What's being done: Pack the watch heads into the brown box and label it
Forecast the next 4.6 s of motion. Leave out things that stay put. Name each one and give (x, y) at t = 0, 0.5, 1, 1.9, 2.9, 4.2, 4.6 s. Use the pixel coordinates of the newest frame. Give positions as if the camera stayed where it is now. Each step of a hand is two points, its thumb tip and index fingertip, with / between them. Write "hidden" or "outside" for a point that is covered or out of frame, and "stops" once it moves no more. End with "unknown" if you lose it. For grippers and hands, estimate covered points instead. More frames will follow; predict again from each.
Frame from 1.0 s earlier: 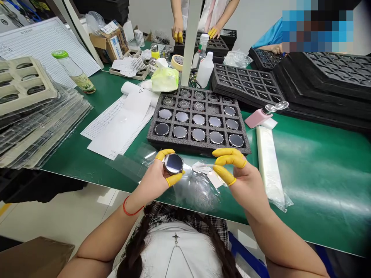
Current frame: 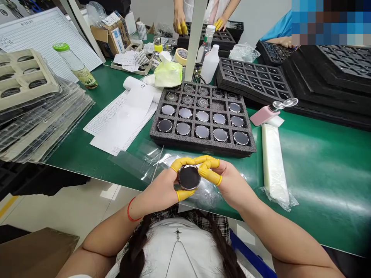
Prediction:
round black watch head: (189, 177) (189, 177) (189, 178) (189, 178) (190, 175) (172, 158) (220, 98)
left hand: (197, 189)/(195, 165) (197, 190)/(196, 165) (197, 189)/(195, 166) (196, 190)/(194, 166) (197, 189)/(195, 165) (179, 168)/(180, 147) (170, 156)/(173, 146)
right hand: (195, 172)/(198, 175) (194, 172)/(198, 175) (194, 170)/(198, 175) (193, 170)/(198, 174) (192, 159)/(198, 175) (165, 156)/(170, 162) (223, 96)/(222, 94)

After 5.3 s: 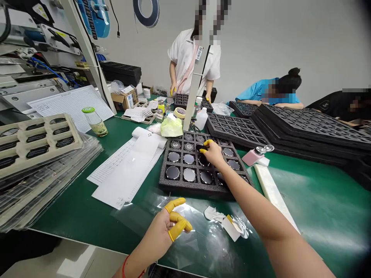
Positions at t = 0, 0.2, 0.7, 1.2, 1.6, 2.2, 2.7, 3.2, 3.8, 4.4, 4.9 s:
round black watch head: (202, 148) (186, 187) (207, 239) (216, 262) (196, 232) (198, 235) (199, 242) (206, 242) (204, 237) (201, 228) (200, 232)
small white wiping cloth: (213, 214) (213, 214) (213, 214) (213, 214) (213, 213) (202, 249) (202, 236) (218, 249) (215, 228) (227, 259) (222, 221)
left hand: (188, 217)/(186, 202) (188, 220)/(185, 196) (223, 259)/(214, 225) outside/(225, 260) (204, 251)/(197, 219) (207, 254)/(198, 220) (215, 263)/(207, 225) (216, 266)/(210, 230) (215, 257)/(206, 222) (212, 245)/(200, 215) (212, 249)/(198, 214)
right hand: (201, 149)/(202, 145) (191, 185)/(188, 183) (212, 235)/(202, 237) (219, 253)/(204, 251) (220, 224)/(212, 218) (209, 253)/(198, 250) (207, 249)/(192, 243) (225, 258)/(216, 264) (222, 233)/(207, 230) (236, 257)/(224, 263) (218, 220)/(210, 213)

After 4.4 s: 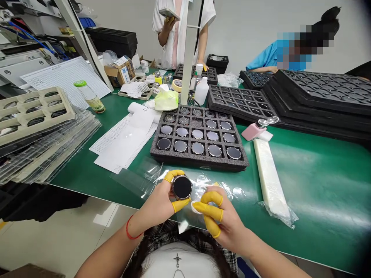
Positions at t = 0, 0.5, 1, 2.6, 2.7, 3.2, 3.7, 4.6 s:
round black watch head: (182, 187) (180, 189) (180, 195) hidden (152, 172) (177, 186) (178, 182) (171, 177)
small white wiping cloth: (196, 207) (205, 184) hidden (206, 185) stops
clear plastic film sheet: (201, 205) (201, 205) (201, 205) hidden (181, 191) (198, 197) (198, 201) (195, 199)
left hand: (190, 199)/(184, 177) (188, 202)/(181, 177) (190, 209)/(182, 182) unknown
right hand: (208, 208)/(193, 209) (202, 183)/(196, 178) (207, 185)/(197, 181) (203, 221)/(194, 215) (201, 219)/(190, 199) (198, 192)/(192, 168) (200, 191)/(195, 190) (213, 190)/(209, 197)

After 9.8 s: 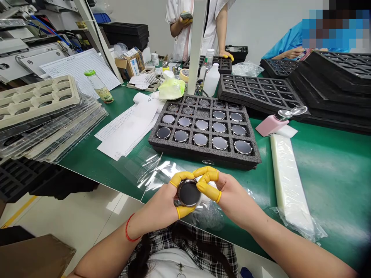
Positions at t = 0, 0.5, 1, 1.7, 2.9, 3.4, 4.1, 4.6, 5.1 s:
right hand: (194, 185)/(199, 189) (193, 184)/(197, 189) (193, 185)/(196, 188) (193, 185)/(198, 189) (193, 184)/(196, 189) (193, 185)/(197, 190) (194, 185)/(197, 189) (183, 193)/(190, 191) (190, 172)/(198, 190)

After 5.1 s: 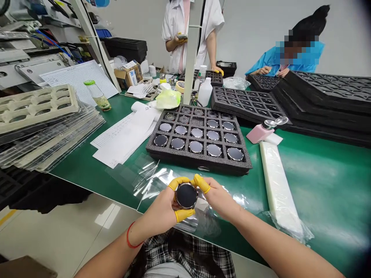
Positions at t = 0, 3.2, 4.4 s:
round black watch head: (186, 195) (208, 124) (208, 124)
round black watch head: (183, 120) (183, 120) (167, 193)
left hand: (195, 210)/(192, 185) (160, 177)/(164, 172) (167, 203)/(179, 184)
right hand: (187, 178)/(195, 196) (189, 98)/(191, 98) (172, 199)/(167, 192)

